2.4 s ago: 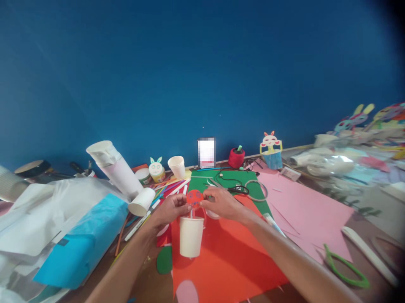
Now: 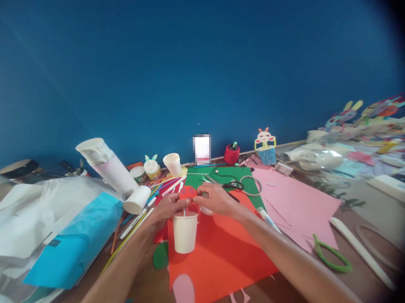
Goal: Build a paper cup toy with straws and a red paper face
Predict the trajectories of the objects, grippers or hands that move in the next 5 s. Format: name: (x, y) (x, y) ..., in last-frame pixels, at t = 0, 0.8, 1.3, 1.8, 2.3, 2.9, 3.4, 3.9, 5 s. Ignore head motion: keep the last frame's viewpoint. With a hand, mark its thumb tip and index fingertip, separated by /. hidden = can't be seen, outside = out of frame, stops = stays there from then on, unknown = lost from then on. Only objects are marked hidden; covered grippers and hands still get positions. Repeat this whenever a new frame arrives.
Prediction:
white paper cup toy with straws and red face: (185, 227) (183, 226) (179, 223) (179, 224) (176, 223) stops
roll of clear tape: (207, 209) (204, 195) (205, 192) (211, 194) (209, 194) hidden hidden (209, 193) (211, 192)
left hand: (191, 200)/(191, 203) (188, 198)/(189, 197) (183, 195)/(185, 194) (184, 196)/(187, 195) (182, 196)/(183, 197) (183, 198)/(183, 200) (182, 197)/(183, 198) (180, 195)/(182, 196) (181, 194)/(184, 195)
right hand: (195, 197)/(199, 201) (202, 196)/(197, 193) (204, 194)/(203, 191) (213, 192)/(211, 192) (213, 193)/(209, 191) (208, 197)/(208, 196) (216, 191)/(212, 189) (210, 193)/(207, 190) (257, 193)/(257, 196)

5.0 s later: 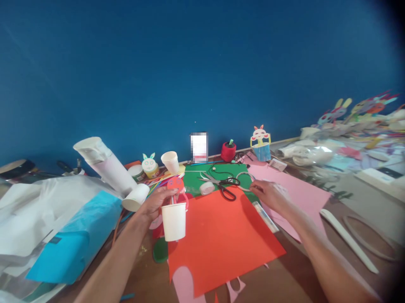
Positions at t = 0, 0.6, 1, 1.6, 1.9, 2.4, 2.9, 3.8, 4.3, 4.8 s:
white paper cup toy with straws and red face: (175, 216) (178, 217) (177, 216) (173, 211) (170, 207) (172, 209) stops
black-handled scissors: (221, 184) (222, 185) (226, 180) (200, 196) (210, 197) (204, 202) (197, 211) (197, 209) stops
roll of clear tape: (207, 189) (207, 189) (207, 189) (207, 189) (200, 188) (201, 188) (197, 189) (187, 191) (180, 194) (185, 189)
left hand: (179, 191)/(182, 192) (181, 192)/(183, 193) (180, 191)/(180, 192) (175, 189)/(177, 190) (172, 187)/(173, 187) (173, 187)/(174, 188) unknown
right hand: (253, 188)/(252, 191) (228, 193)/(227, 184) (233, 184)/(229, 179) (208, 199)/(200, 201) (214, 195)/(208, 204) (208, 199)/(198, 209) (203, 210)/(194, 217) (205, 211)/(192, 218) (205, 205)/(192, 213) (205, 206)/(191, 214)

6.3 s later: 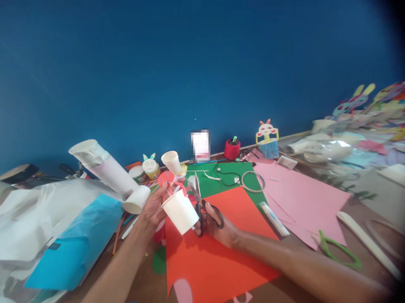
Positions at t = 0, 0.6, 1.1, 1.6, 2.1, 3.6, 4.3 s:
white paper cup toy with straws and red face: (179, 209) (178, 213) (176, 213) (174, 213) (179, 221) (186, 228) (193, 228)
black-handled scissors: (202, 205) (202, 204) (203, 202) (203, 195) (213, 180) stops
roll of clear tape: (193, 183) (203, 189) (194, 187) (185, 185) stops
left hand: (172, 183)/(180, 182) (173, 186)/(177, 190) unknown
right hand: (207, 203)/(198, 214) (209, 202)/(195, 207) (209, 200)/(197, 205) (202, 201)/(200, 200) (223, 189)/(220, 183) (206, 192)/(198, 190) (200, 200)/(200, 200)

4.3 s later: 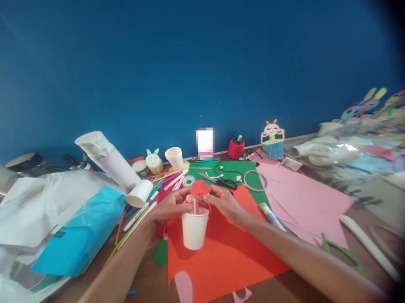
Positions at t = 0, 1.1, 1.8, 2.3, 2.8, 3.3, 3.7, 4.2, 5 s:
left hand: (195, 208)/(203, 190) (194, 196)/(192, 196) (198, 197)/(201, 197) (199, 200)/(199, 203) (201, 199)/(196, 206) (200, 199)/(203, 200) (192, 193)/(196, 191) (190, 191)/(195, 188) (192, 194)/(194, 193)
right hand: (204, 196)/(203, 196) (204, 195)/(203, 191) (205, 194)/(209, 198) (204, 196)/(209, 200) (202, 196)/(205, 202) (205, 188)/(205, 198) (208, 188)/(204, 198) (207, 189)/(204, 193) (203, 195)/(202, 197)

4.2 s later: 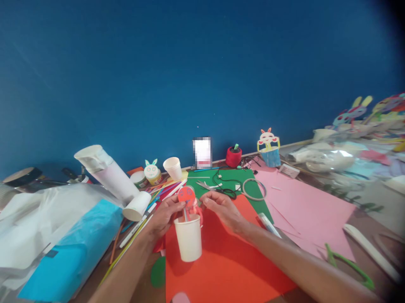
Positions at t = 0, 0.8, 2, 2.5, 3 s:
white paper cup toy with straws and red face: (189, 232) (192, 232) (163, 255) (180, 258) (184, 258)
left hand: (188, 203)/(193, 200) (190, 206)/(192, 205) (179, 204)/(186, 206) unknown
right hand: (205, 200)/(202, 204) (201, 207)/(200, 208) (200, 213)/(195, 215) (197, 215)/(193, 217) (193, 226)/(191, 228)

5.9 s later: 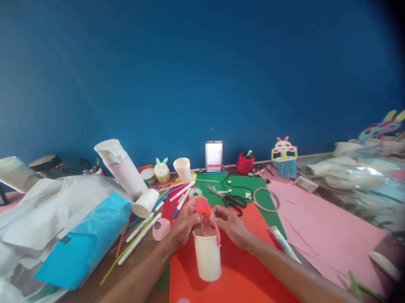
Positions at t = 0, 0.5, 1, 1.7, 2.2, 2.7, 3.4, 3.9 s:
white paper cup toy with straws and red face: (207, 249) (206, 247) (203, 251) (202, 243) (203, 242) (204, 242) (199, 239) (197, 249)
left hand: (206, 218)/(207, 200) (204, 220)/(207, 197) (210, 228)/(208, 199) (207, 218)/(206, 198) (205, 209)/(206, 208) (206, 208)/(206, 208) (202, 207)/(202, 206) (206, 214)/(207, 212)
right hand: (209, 218)/(212, 220) (212, 218)/(213, 220) (212, 221)/(212, 221) (211, 221)/(209, 221) (211, 217)/(209, 219) (213, 215)/(211, 218) (223, 207)/(219, 208) (220, 204)/(211, 201)

